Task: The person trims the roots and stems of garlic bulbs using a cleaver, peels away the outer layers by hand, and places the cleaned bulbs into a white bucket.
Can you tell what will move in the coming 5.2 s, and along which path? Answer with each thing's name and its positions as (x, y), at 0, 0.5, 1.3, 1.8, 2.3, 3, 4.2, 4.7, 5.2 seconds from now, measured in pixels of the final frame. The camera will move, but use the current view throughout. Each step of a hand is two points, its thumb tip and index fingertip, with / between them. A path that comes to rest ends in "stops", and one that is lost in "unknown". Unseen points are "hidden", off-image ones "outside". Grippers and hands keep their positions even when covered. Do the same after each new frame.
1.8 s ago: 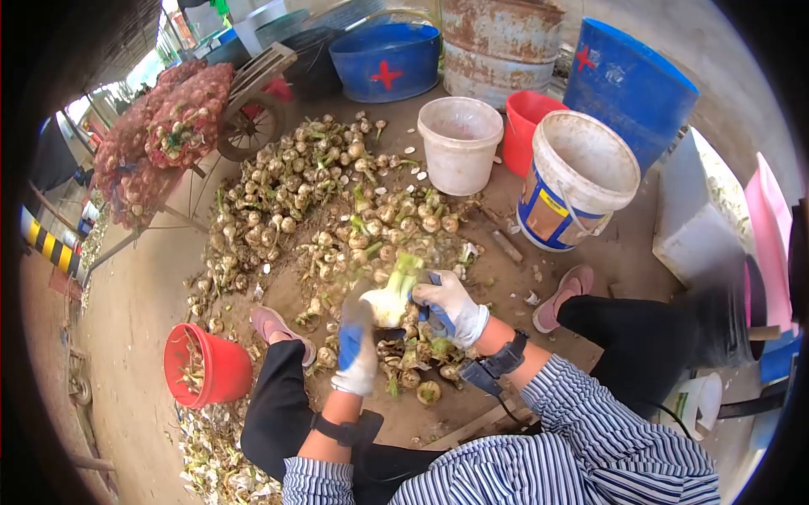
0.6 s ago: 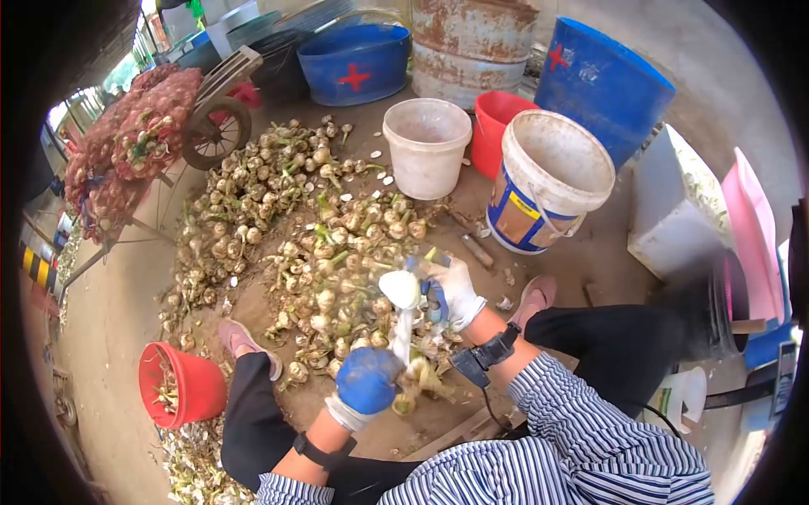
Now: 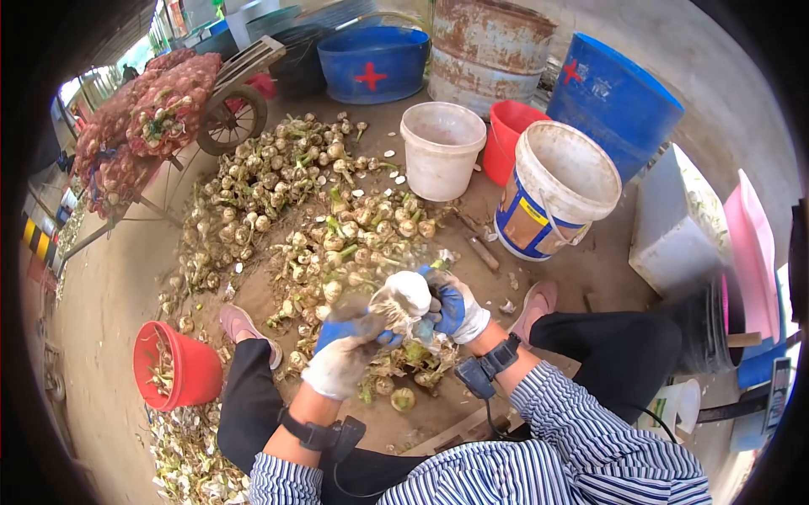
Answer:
small knife with pale blue handle: (427, 316) (456, 233) hidden hidden (401, 325) (383, 324) (379, 319) (388, 324) (397, 333)
garlic bulb with thick green stem: (407, 294) (429, 187) hidden hidden hidden hidden hidden hidden hidden
garlic bulb with slender green stem: hidden hidden (417, 340) (412, 344) (360, 323) (361, 325) (362, 313) (367, 319) (369, 321)
left hand: (373, 322)/(379, 309) (409, 394)/(411, 376) (371, 377)/(370, 362) (371, 355)/(371, 349) (352, 331)/(364, 322) (369, 344)/(358, 311) (352, 319)/(351, 296) (356, 316)/(362, 303) (360, 316)/(377, 307)
right hand: (432, 272)/(413, 277) (464, 195)/(450, 205) (454, 302)/(457, 290) (408, 350)/(413, 337) (395, 314)/(387, 310) (394, 329)/(380, 322) (387, 311)/(379, 315) (384, 306)/(387, 311) (391, 306)/(395, 315)

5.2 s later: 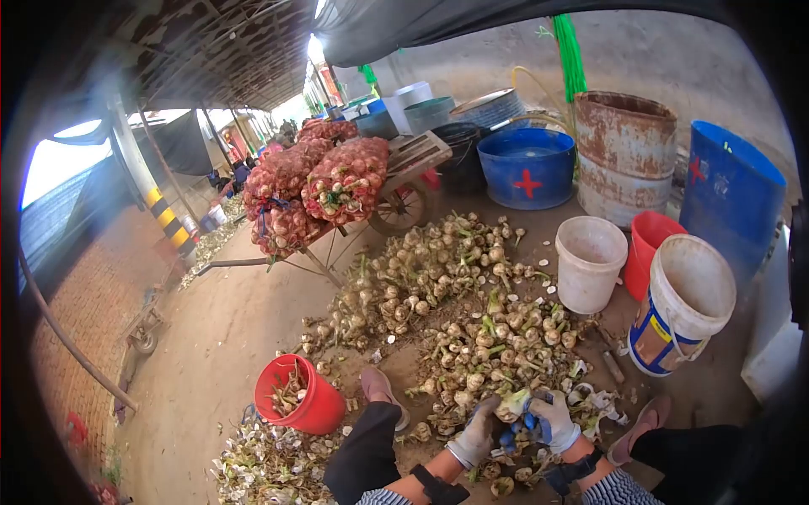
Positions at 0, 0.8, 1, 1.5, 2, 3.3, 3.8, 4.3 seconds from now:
small knife with pale blue handle: (526, 423) (535, 423) (553, 392) (525, 399) (541, 384) (510, 414) (636, 339) (550, 418)
garlic bulb with slender green stem: (511, 408) (521, 407) (508, 403) (510, 398) (511, 398) (517, 399) (670, 300) hidden
left hand: (502, 404)/(517, 400) (499, 411)/(511, 398) (490, 414)/(507, 392) (502, 410)/(498, 383) (497, 410)/(501, 391) (508, 418)/(503, 388) (511, 439)/(514, 420) (502, 429)/(504, 421)
right hand: (528, 401)/(528, 409) (542, 395)/(532, 401) (557, 373)/(545, 379) (531, 399)/(522, 397) (538, 387)/(536, 381) (526, 417)/(523, 419) (631, 335)/(619, 329) (541, 412)/(542, 412)

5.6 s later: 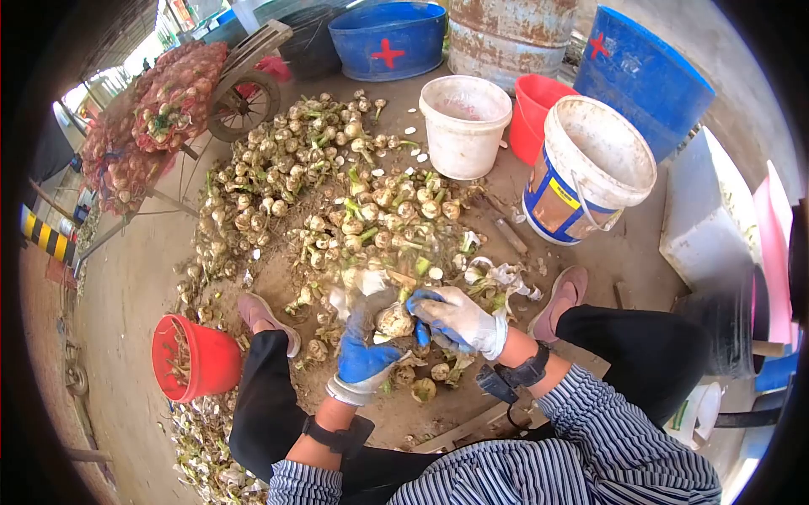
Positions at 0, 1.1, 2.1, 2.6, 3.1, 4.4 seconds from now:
small knife with pale blue handle: (415, 316) (425, 314) (449, 297) (455, 297) (411, 294) (383, 320)
garlic bulb with green stem: (394, 321) (397, 311) (424, 298) (390, 310) (385, 314) hidden
left hand: (408, 342)/(389, 295) (372, 302)/(403, 297) (434, 368)/(431, 359) (404, 332)/(388, 291) (384, 321)/(389, 299) (375, 332)/(366, 311)
right hand: (416, 303)/(408, 314) (422, 303)/(417, 303) (440, 267)/(438, 262) (456, 269)/(443, 267) (411, 303)/(406, 273) (393, 324)/(384, 305)

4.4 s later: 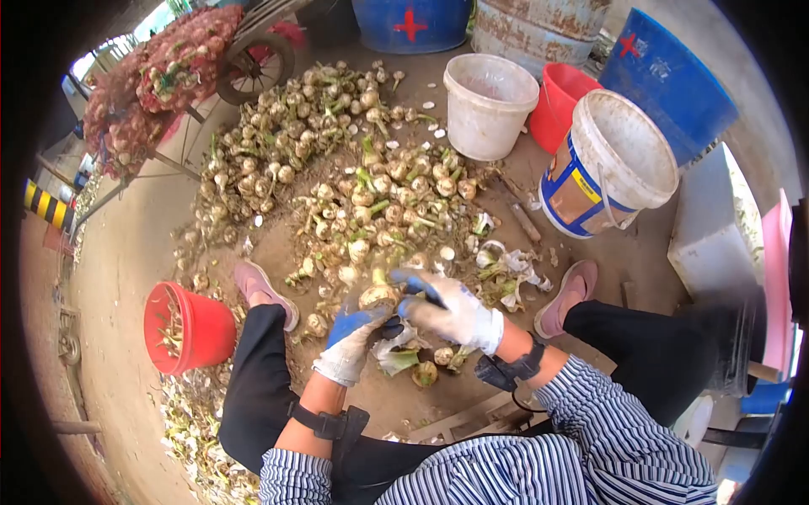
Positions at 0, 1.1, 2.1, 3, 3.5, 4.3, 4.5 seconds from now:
small knife with pale blue handle: (398, 300) (438, 294) hidden hidden hidden (432, 292) (444, 292)
garlic bulb with green stem: (378, 299) (409, 287) (432, 300) (493, 76) hidden hidden hidden
garlic bulb with green stem: hidden hidden hidden hidden (399, 334) (407, 301) (414, 291)
left hand: (387, 312)/(377, 289) (401, 298)/(408, 273) (396, 305)/(389, 284) (363, 301)/(363, 272) (397, 338)/(395, 302) (415, 328)/(399, 272) (405, 313)/(417, 276)
right hand: (410, 306)/(400, 284) (431, 279)/(425, 283) (442, 271)/(436, 262) (434, 277)/(431, 276) (415, 315)/(410, 309) (437, 286)/(436, 295) (440, 274)/(437, 278)

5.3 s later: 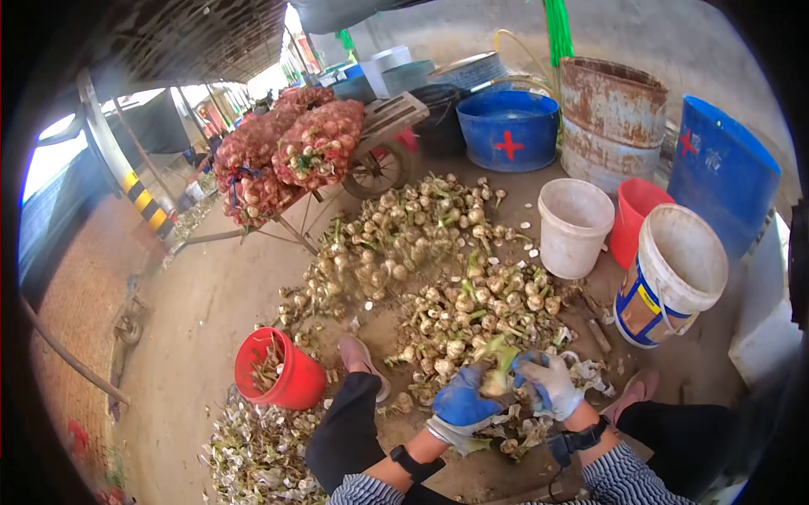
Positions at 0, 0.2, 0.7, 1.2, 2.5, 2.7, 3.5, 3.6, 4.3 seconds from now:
small knife with pale blue handle: (521, 385) (521, 386) (558, 365) (547, 371) (508, 387) (506, 385) hidden hidden hidden
garlic bulb with green stem: (496, 380) (501, 391) (538, 351) (523, 362) hidden hidden hidden hidden hidden
garlic bulb with short stem: hidden hidden hidden hidden (492, 382) (490, 381) (510, 364) (505, 367) (503, 378)
left hand: (506, 399)/(490, 366) (497, 380)/(502, 375) (485, 436)/(485, 430) (494, 377)/(494, 365) (495, 394)/(494, 371) (494, 394)/(490, 366) (505, 382)/(491, 355) (505, 386)/(484, 354) (499, 381)/(503, 373)
right hand: (521, 361)/(517, 363) (519, 364)/(516, 369) (561, 329)/(555, 332) (549, 337)/(543, 343) (516, 378)/(504, 380) (511, 381)/(505, 385) (515, 366)/(514, 371) (514, 369)/(515, 375) (520, 367)/(514, 367)

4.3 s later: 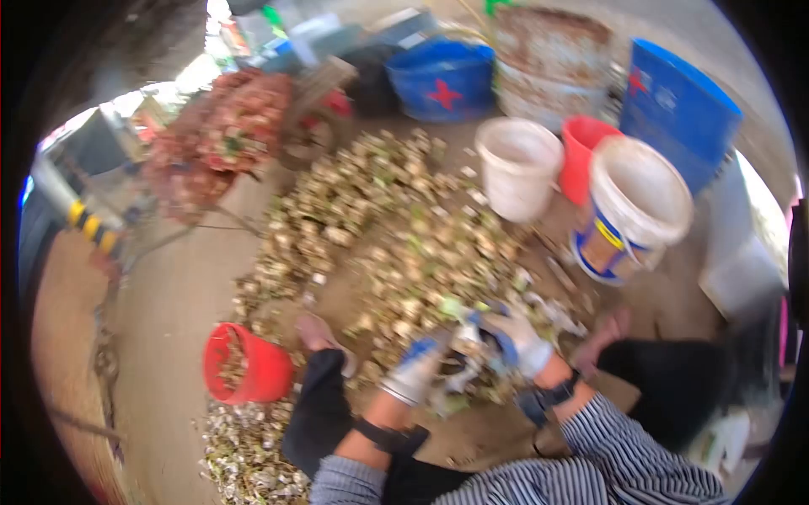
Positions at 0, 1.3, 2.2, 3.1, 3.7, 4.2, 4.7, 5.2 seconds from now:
small knife with pale blue handle: hidden (497, 347) (582, 258) (504, 302) (463, 322) (466, 336) (480, 336) (479, 355)
garlic bulb with short stem: (463, 333) (487, 318) (601, 215) hidden hidden hidden hidden hidden
garlic bulb with green stem: hidden hidden hidden (481, 315) (435, 328) (447, 334) (460, 333) (437, 326)
left hand: (459, 337)/(462, 328) (461, 338)/(456, 316) (449, 345)/(450, 331) (446, 363)/(447, 351) (437, 334)/(442, 327) (456, 350)/(439, 316) (459, 332)/(455, 316) (410, 310)/(463, 316)
right hand: (478, 319)/(472, 320) (503, 298)/(492, 305) (598, 236)/(583, 223) (481, 321)/(483, 310) (466, 320)/(460, 309) (471, 326)/(473, 340) (471, 317)/(469, 322) (479, 315)/(469, 320)

